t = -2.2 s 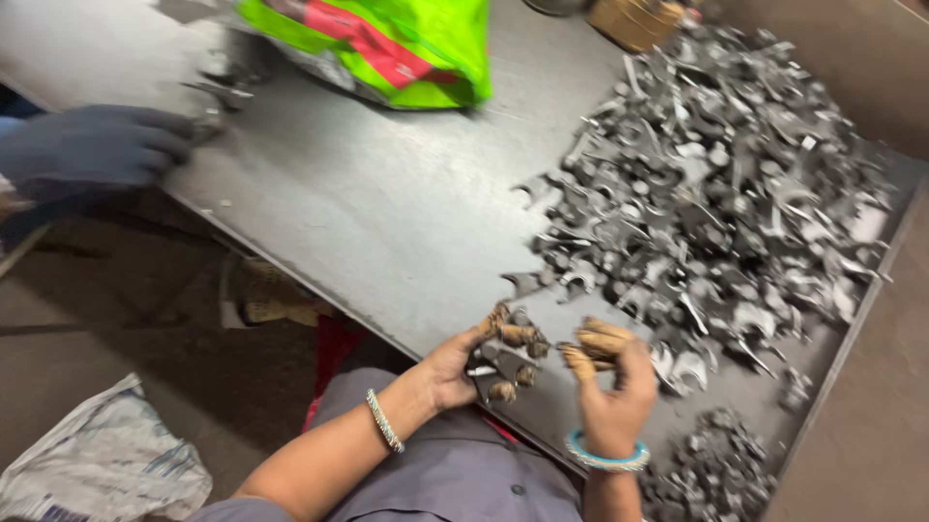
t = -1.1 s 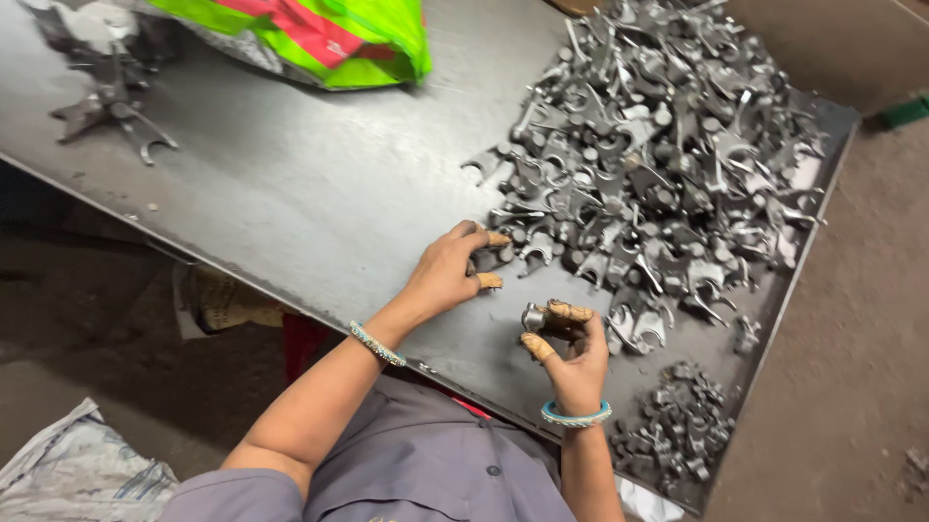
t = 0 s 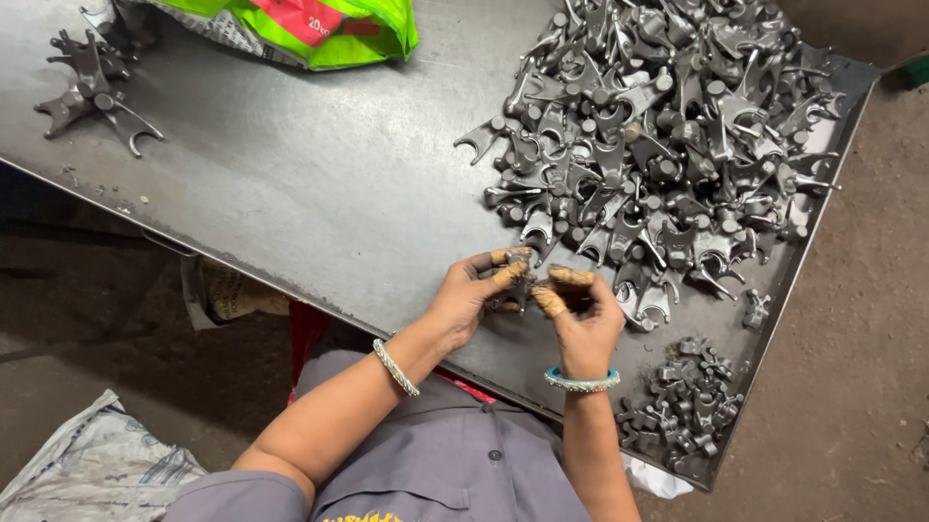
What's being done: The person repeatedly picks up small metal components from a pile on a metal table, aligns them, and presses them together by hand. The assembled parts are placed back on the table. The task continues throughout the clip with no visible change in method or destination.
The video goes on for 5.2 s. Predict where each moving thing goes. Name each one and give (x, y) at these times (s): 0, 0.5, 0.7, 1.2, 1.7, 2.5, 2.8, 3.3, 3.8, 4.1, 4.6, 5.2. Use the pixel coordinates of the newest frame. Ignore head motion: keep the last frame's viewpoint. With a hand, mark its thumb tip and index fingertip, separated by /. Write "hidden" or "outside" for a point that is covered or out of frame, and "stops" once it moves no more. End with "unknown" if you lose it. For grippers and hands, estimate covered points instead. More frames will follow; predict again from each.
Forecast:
grey metal shift fork: (515, 278) hidden hidden hidden (472, 290) (486, 314) (498, 331) (503, 347) (493, 339) (466, 317) (467, 315) (487, 348)
grey metal shift fork: (559, 296) (520, 291) (565, 297) (596, 308) (482, 280) (494, 309) (507, 325) (511, 339) (499, 331) (469, 306) (468, 305) (491, 337)
grey metal shift fork: hidden hidden hidden hidden (578, 235) (577, 306) (583, 317) (572, 320) (525, 322) (488, 285) (487, 285) (510, 326)
grey metal shift fork: hidden (493, 182) (531, 198) (519, 238) (531, 257) (552, 288) (552, 288) (552, 288) (552, 288) (547, 292) (555, 311) (532, 333)
left hand: (515, 267)/(526, 254) (519, 196)/(509, 171) (546, 214)/(541, 181) (537, 252)/(531, 230) (470, 238)/(503, 256) (506, 277)/(518, 273) (516, 292)/(526, 291) (532, 307)/(546, 308) (503, 279)/(533, 300) (469, 255)/(506, 269) (470, 254)/(508, 271) (505, 293)/(530, 306)
right hand: (545, 290)/(560, 268) (519, 310)/(539, 288) (572, 302)/(583, 296) (628, 316)/(613, 313) (565, 243)/(575, 215) (605, 323)/(635, 294) (606, 330)/(626, 295) (593, 332)/(602, 299) (563, 331)/(570, 308) (554, 308)/(571, 277) (571, 316)/(571, 311) (541, 316)/(551, 309)

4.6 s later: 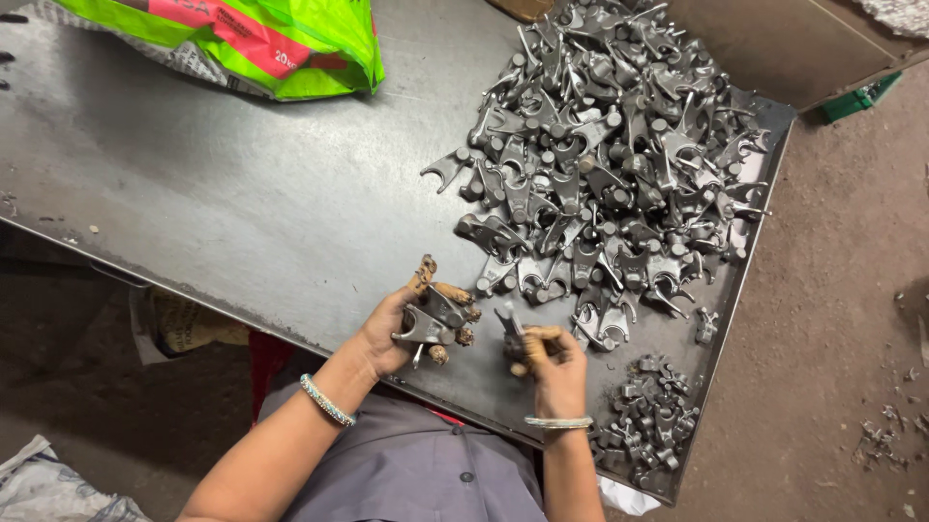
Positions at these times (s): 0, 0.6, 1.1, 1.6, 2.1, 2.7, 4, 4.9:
grey metal shift fork: (422, 339) (444, 371) (199, 190) hidden hidden hidden hidden hidden
grey metal shift fork: (424, 328) (448, 360) (197, 187) hidden hidden hidden hidden hidden
grey metal shift fork: (443, 307) (467, 348) (195, 178) hidden hidden hidden hidden hidden
grey metal shift fork: (511, 331) (489, 355) (207, 187) hidden hidden hidden hidden hidden
grey metal shift fork: (495, 273) (495, 273) (494, 285) (480, 318) (482, 340) (579, 393) hidden hidden
grey metal shift fork: hidden hidden hidden (470, 276) (470, 276) (467, 287) (425, 269) (479, 341)
grey metal shift fork: hidden hidden hidden hidden hidden hidden (476, 287) (494, 312)
left hand: (425, 276)/(463, 292) (461, 314)/(486, 327) (141, 156)/(163, 136) (174, 138)/(179, 123) (467, 317)/(471, 304) (488, 298)/(476, 280) (398, 260)/(408, 256) (463, 327)/(479, 308)
right hand: (526, 335)/(526, 330) (497, 337)/(507, 330) (460, 303)/(491, 287) (486, 334)/(511, 316) (490, 358)/(522, 335) (560, 388)/(567, 387) (462, 323)/(461, 295) (493, 363)/(524, 337)

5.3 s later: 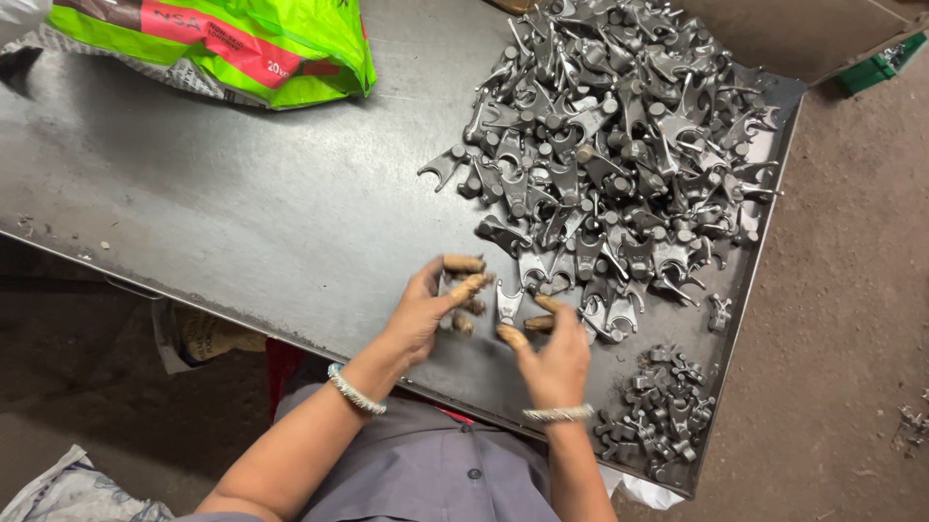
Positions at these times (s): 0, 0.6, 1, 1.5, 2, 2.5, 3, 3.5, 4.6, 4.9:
grey metal shift fork: (508, 304) (531, 334) (557, 347) (547, 343) (487, 348) (456, 301) (456, 321) (417, 312) (459, 339) (425, 316)
dark metal shift fork: (502, 235) (506, 232) (522, 275) (511, 284) (511, 284) (495, 290) (498, 313) (423, 293) (464, 319) (430, 297)
grey metal shift fork: (533, 270) (533, 270) (533, 270) (533, 270) (533, 270) (526, 322) (546, 354) (493, 303) (478, 326) (445, 303)
left hand: (473, 281)/(480, 265) (490, 260)/(496, 249) (495, 293)/(497, 281) (500, 329)/(503, 322) (474, 305)/(506, 314) (483, 285)/(490, 262) (482, 305)/(493, 307) (409, 265)/(445, 273) (452, 290)/(489, 298) (412, 264)/(439, 280)
right hand: (506, 328)/(540, 305) (523, 354)/(557, 342) (579, 358)/(572, 353) (574, 356)/(564, 349) (527, 351)/(535, 336) (516, 338)/(542, 333) (564, 358)/(565, 344) (505, 316)/(517, 296) (512, 291)/(535, 267) (504, 264)/(534, 243)

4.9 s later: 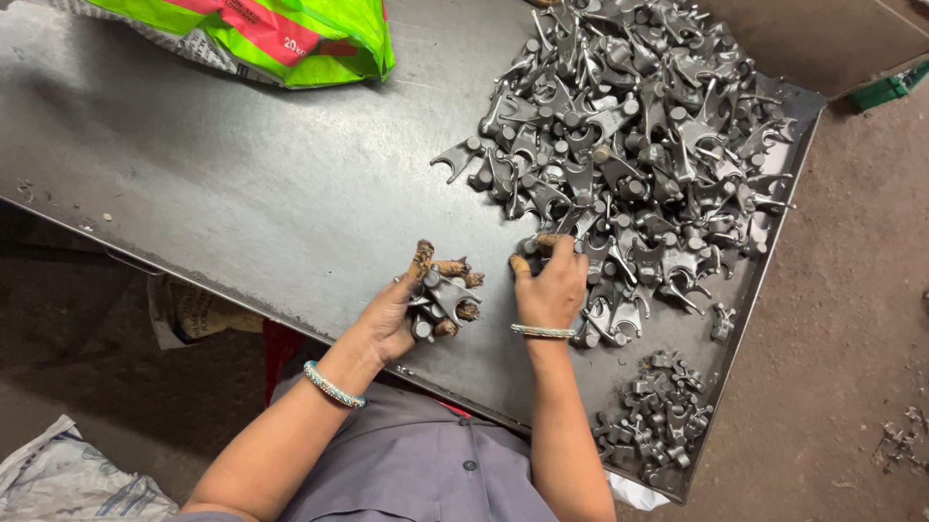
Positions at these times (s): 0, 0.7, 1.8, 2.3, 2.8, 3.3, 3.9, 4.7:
grey metal shift fork: (431, 309) (447, 330) hidden hidden hidden hidden hidden hidden
dark metal shift fork: (437, 290) (452, 321) hidden hidden hidden hidden hidden hidden
grey metal shift fork: (451, 297) (457, 325) hidden hidden hidden hidden hidden hidden
grey metal shift fork: (534, 254) (486, 291) hidden hidden hidden hidden hidden hidden
grey metal shift fork: hidden hidden (498, 309) (504, 326) (550, 350) (457, 329) (436, 292) (436, 299)
grey metal shift fork: (456, 158) (456, 158) (476, 175) (469, 211) (497, 289) (497, 288) (518, 325) (443, 296)
grey metal shift fork: hidden hidden (495, 169) (493, 213) (508, 257) (508, 257) (508, 257) (535, 285)
left hand: (421, 256)/(447, 274) (453, 285)/(471, 283) (492, 207)/(481, 146) (483, 244)/(481, 214) (494, 326)/(502, 293) (441, 288)/(477, 302) (422, 252)/(451, 265) (430, 263)/(453, 276)
right hand: (512, 261)/(545, 242) (472, 299)/(487, 274) (503, 344)/(521, 307) (506, 342)/(535, 318) (568, 368)/(562, 351) (502, 329)/(515, 306) (507, 339)/(521, 316) (547, 296)/(547, 280)

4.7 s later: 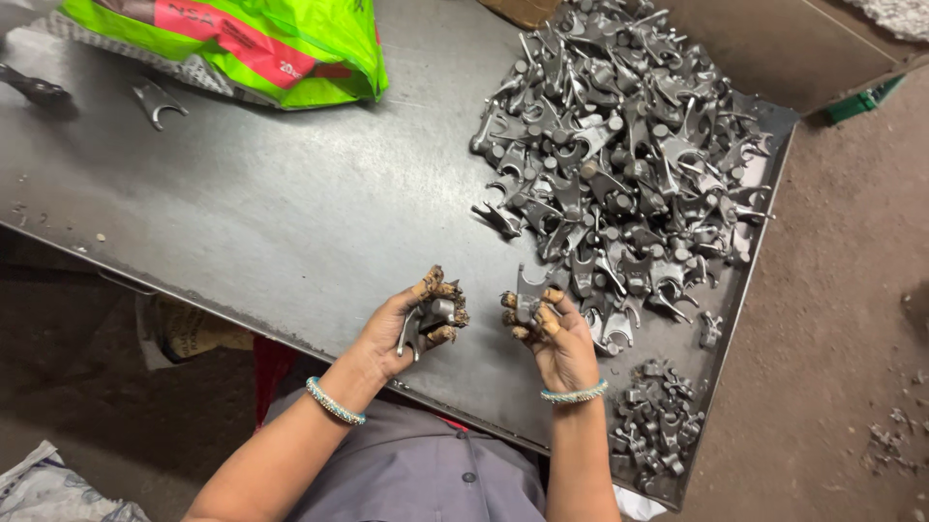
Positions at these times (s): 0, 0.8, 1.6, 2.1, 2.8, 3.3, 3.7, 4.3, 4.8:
grey metal shift fork: (433, 313) (441, 324) (453, 339) (401, 297) hidden hidden hidden hidden hidden
grey metal shift fork: (440, 310) (447, 317) (461, 334) (408, 292) hidden hidden hidden hidden hidden
grey metal shift fork: (530, 297) (455, 305) (469, 328) (413, 285) hidden hidden hidden hidden hidden
dark metal shift fork: (496, 219) (495, 224) (535, 335) (559, 362) outside hidden hidden hidden hidden
grey metal shift fork: hidden hidden (616, 332) (616, 332) (616, 332) (617, 334) (524, 331) (500, 339) (500, 339)
grey metal shift fork: hidden hidden (590, 334) (590, 334) (590, 334) (590, 334) (513, 324) stops
grey metal shift fork: hidden hidden hidden hidden hidden (550, 261) (514, 269) (454, 281) (454, 281)
dark metal shift fork: hidden hidden hidden hidden hidden (576, 267) (507, 293) (498, 288) (498, 288)
left hand: (427, 278)/(449, 291) (439, 286)/(469, 293) (454, 310)/(473, 314) (388, 255)/(415, 258) (418, 225)/(413, 210) (576, 304)/(593, 288) (495, 285)/(505, 276) (480, 340)/(481, 329) (480, 358)/(483, 349)
right hand: (542, 308)/(541, 292) (497, 251)/(503, 205) (568, 349)/(551, 338) (586, 379)/(579, 365) outside (593, 360)/(640, 342) (524, 348)/(559, 326) (504, 360)/(534, 344) (513, 350)/(531, 333)

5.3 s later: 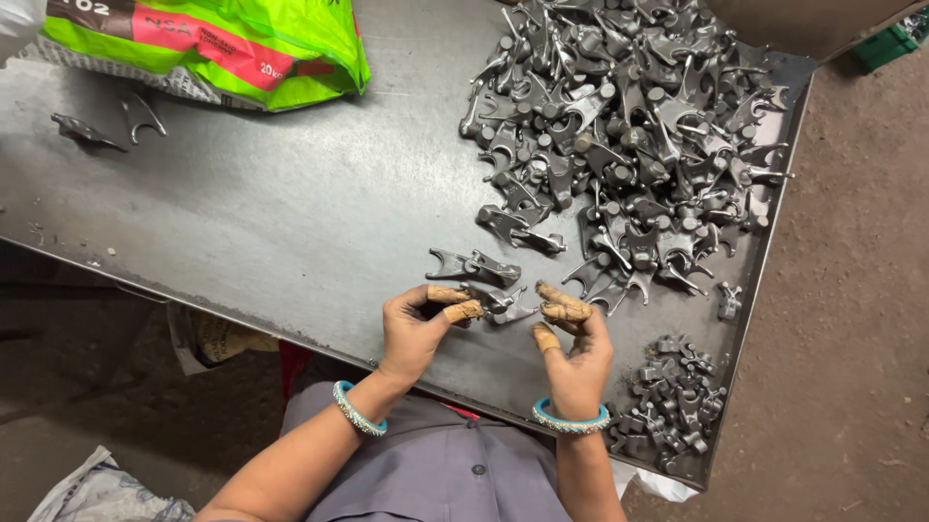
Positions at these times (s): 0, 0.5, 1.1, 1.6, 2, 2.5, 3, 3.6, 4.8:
grey metal shift fork: (491, 302) (493, 317) (496, 328) (508, 330) (520, 345) (520, 340) (506, 346) (530, 332) (446, 326)
grey metal shift fork: (509, 309) (510, 303) (511, 308) (511, 308) (511, 308) (511, 308) (511, 308) (511, 308) (551, 324)
left hand: (464, 307)/(466, 295) (458, 330)/(472, 314) (475, 327)/(479, 318) (477, 334)/(483, 323) (495, 346)/(501, 324) (492, 331)/(498, 322) (478, 319)/(488, 317) (481, 315)/(483, 322) (449, 281)/(477, 284)
right hand: (534, 327)/(551, 308) (514, 332)/(526, 315) (551, 328)/(575, 310) (517, 360)/(549, 319) (533, 363)/(564, 336) (533, 363)/(556, 334) (522, 363)/(532, 331) (554, 333)/(538, 330) (573, 323)/(566, 296)

